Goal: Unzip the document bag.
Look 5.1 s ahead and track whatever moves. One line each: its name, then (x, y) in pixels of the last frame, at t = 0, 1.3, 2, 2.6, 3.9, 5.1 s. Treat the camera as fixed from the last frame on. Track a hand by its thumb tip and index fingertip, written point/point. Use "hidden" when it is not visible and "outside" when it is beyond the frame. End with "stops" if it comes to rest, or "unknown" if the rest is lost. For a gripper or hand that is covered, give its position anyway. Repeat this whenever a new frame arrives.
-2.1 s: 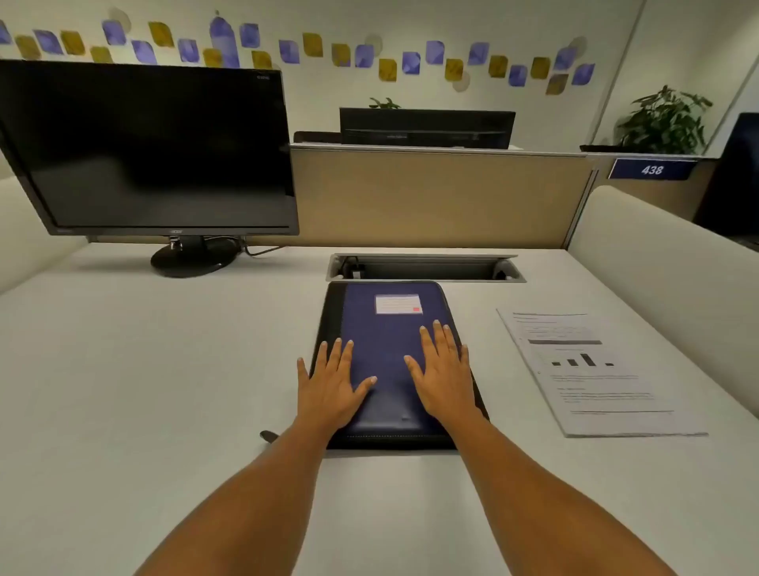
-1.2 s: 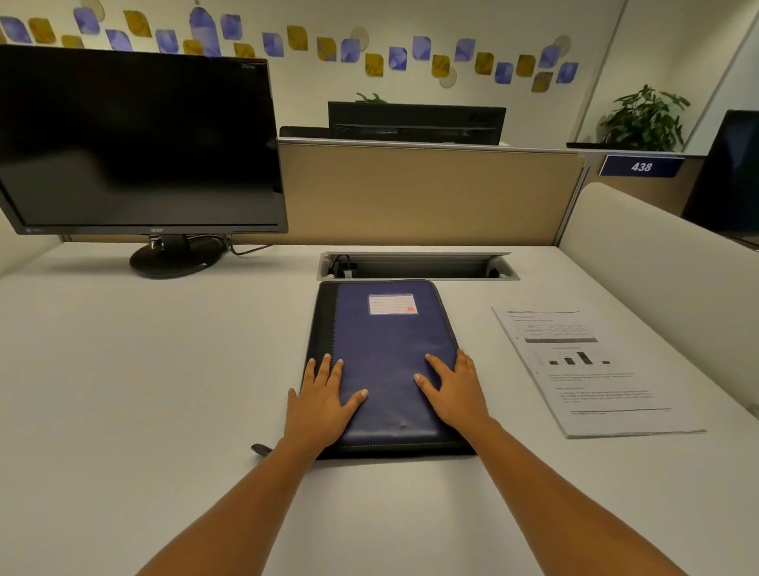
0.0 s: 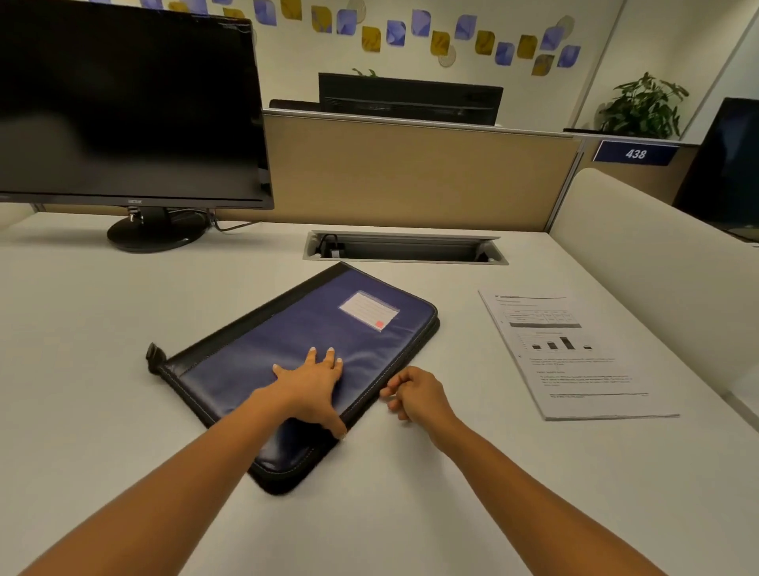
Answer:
blue zippered document bag: (308, 356) (296, 348) (296, 350) (295, 353) (290, 346) (319, 343)
left hand: (343, 432)/(340, 354) (358, 410)/(346, 355) (358, 406)/(346, 357) (359, 405)/(346, 356) (374, 379)/(352, 341) (322, 406)/(309, 356)
right hand: (406, 392)/(390, 388) (411, 318)/(424, 301) (416, 312)/(413, 312) (419, 336)/(417, 336) (414, 394)/(412, 395) (432, 369)/(432, 367)

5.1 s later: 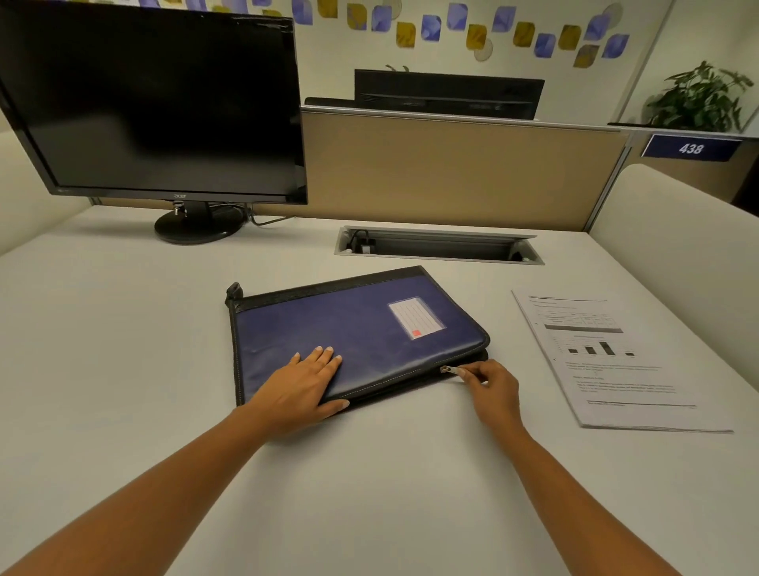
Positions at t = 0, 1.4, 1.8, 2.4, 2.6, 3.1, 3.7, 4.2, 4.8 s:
blue zippered document bag: (350, 336) (353, 338) (353, 340) (352, 343) (353, 343) (353, 340) (355, 339) (365, 336) (376, 332)
left hand: (352, 398)/(340, 348) (351, 395)/(342, 355) (348, 395)/(340, 355) (345, 396)/(337, 353) (350, 397)/(338, 352) (349, 393)/(337, 355) (349, 399)/(338, 353) (328, 436)/(347, 364) (348, 413)/(363, 363)
right hand: (463, 368)/(463, 365) (456, 378)/(453, 370) (454, 379)/(451, 370) (451, 381)/(450, 375) (446, 382)/(448, 378) (363, 401)/(361, 397) (362, 404)/(363, 405) (404, 388)/(407, 391) (440, 375)/(437, 370)

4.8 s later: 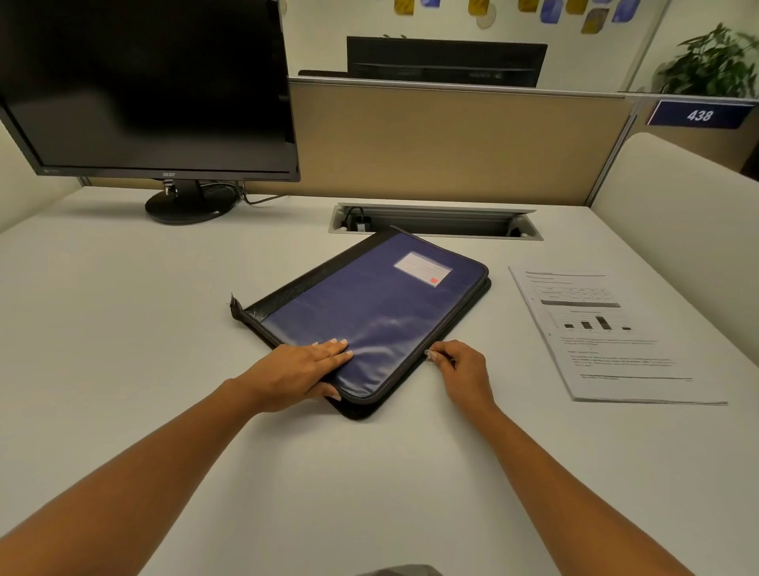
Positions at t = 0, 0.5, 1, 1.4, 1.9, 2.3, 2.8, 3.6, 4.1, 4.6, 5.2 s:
blue zippered document bag: (368, 309) (362, 298) (357, 295) (358, 296) (358, 297) (359, 296) (360, 296) (372, 297) (383, 296) (384, 298) (400, 302)
left hand: (338, 389)/(355, 340) (376, 366)/(375, 328) (395, 367)/(381, 335) (405, 372)/(395, 395) (394, 378)/(381, 399) (379, 372)/(366, 394) (370, 370)/(360, 392) (292, 361)/(287, 386) (254, 365)/(249, 389) (258, 369)/(248, 394) (289, 357)/(263, 383)
right hand: (434, 352)/(431, 346) (415, 380)/(409, 376) (403, 388)/(402, 383) (398, 392)/(396, 390) (418, 347)/(423, 377) (415, 350)/(420, 369) (420, 347)/(421, 362) (444, 342)/(445, 359) (463, 339)/(465, 356) (464, 338)/(466, 355) (496, 334)/(498, 353)

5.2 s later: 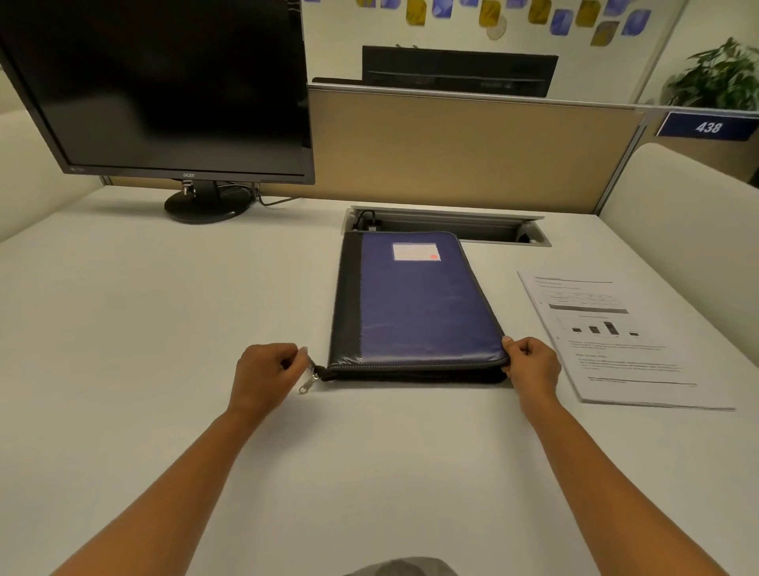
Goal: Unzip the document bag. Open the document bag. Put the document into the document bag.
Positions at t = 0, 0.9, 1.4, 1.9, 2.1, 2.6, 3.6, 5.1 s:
blue zippered document bag: (412, 302) (414, 289) (346, 300) (338, 305) (333, 306) (332, 311) (344, 323) (344, 323)
left hand: (306, 351)/(282, 373) (406, 291)/(396, 260) (270, 285)/(258, 267) (217, 309)/(109, 305) (216, 336)/(127, 324) (251, 353)/(220, 337) (430, 337)/(416, 323) (557, 339)/(562, 337)
right hand: (505, 335)/(507, 353) (475, 207)/(463, 223) (444, 350)/(451, 332) (443, 353)/(449, 333) (443, 354)/(449, 334) (443, 357)/(450, 336) (494, 354)/(496, 347) (672, 344)/(674, 347)

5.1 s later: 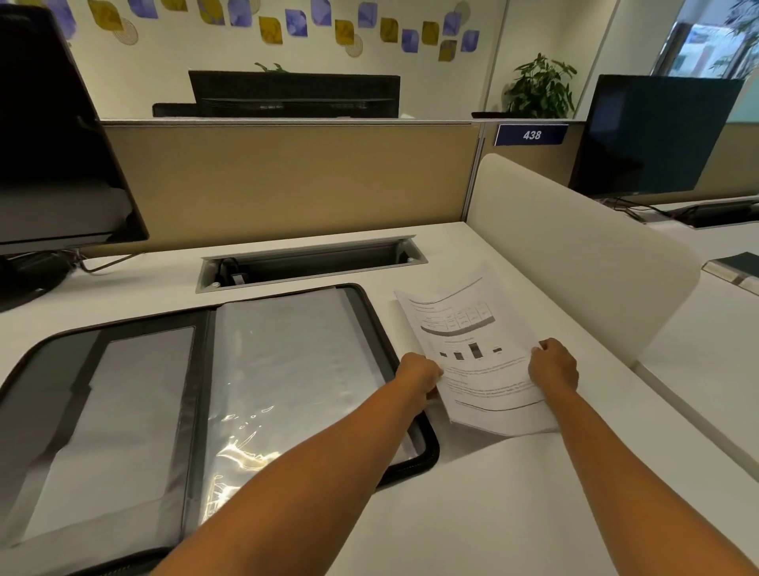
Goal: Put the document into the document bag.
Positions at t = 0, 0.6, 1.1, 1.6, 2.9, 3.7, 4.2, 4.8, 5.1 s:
blue zippered document bag: (202, 410) (202, 410) (202, 410) (202, 429) (201, 488) (200, 464) (195, 461) stops
printed paper document: (474, 350) (339, 274) (279, 301) (333, 272) (356, 222) (307, 207) (294, 251) (308, 284) (309, 287)
left hand: (439, 373)/(444, 370) (303, 317)/(299, 310) (248, 352)/(248, 343) (254, 406)/(254, 373) (280, 367)/(265, 334) (282, 343)/(280, 331) (281, 334)/(277, 313) (240, 344)/(244, 326) (258, 348)/(258, 341)
right hand: (539, 349)/(542, 349) (420, 303)/(413, 303) (339, 315)/(339, 304) (375, 294)/(376, 289) (374, 261)/(378, 255) (325, 246)/(327, 239) (324, 267)/(324, 261) (336, 292)/(336, 289) (337, 294)/(337, 291)

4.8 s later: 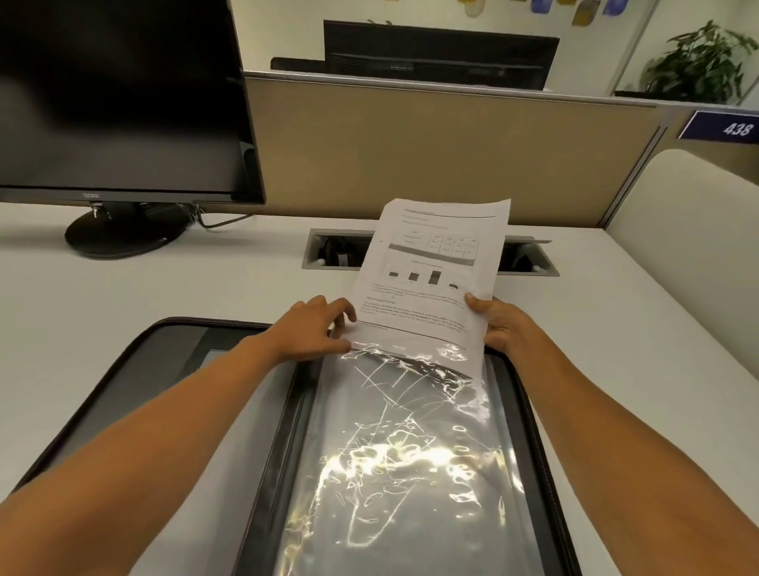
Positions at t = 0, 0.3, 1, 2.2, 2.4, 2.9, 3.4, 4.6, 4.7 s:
blue zippered document bag: (291, 457) (290, 458) (292, 453) (297, 432) (297, 432) (297, 432) (297, 432) (289, 458) (289, 462)
printed paper document: (429, 285) (429, 288) (419, 292) (409, 318) (413, 333) (408, 354) (408, 376) (405, 439) (405, 448)
left hand: (352, 343)/(355, 321) (369, 351)/(367, 340) (346, 327)/(349, 329) (355, 281)/(354, 284) (359, 287)/(364, 290) (358, 297)/(353, 298) (361, 280)/(361, 271) (310, 329)/(304, 316) (307, 345)/(298, 327)
right hand: (458, 298)/(454, 293) (457, 301)/(453, 295) (451, 304)/(449, 301) (459, 300)/(451, 297) (448, 297)/(446, 299) (447, 314)/(442, 307) (457, 292)/(459, 292) (398, 307)/(410, 326) (397, 311)/(407, 329)

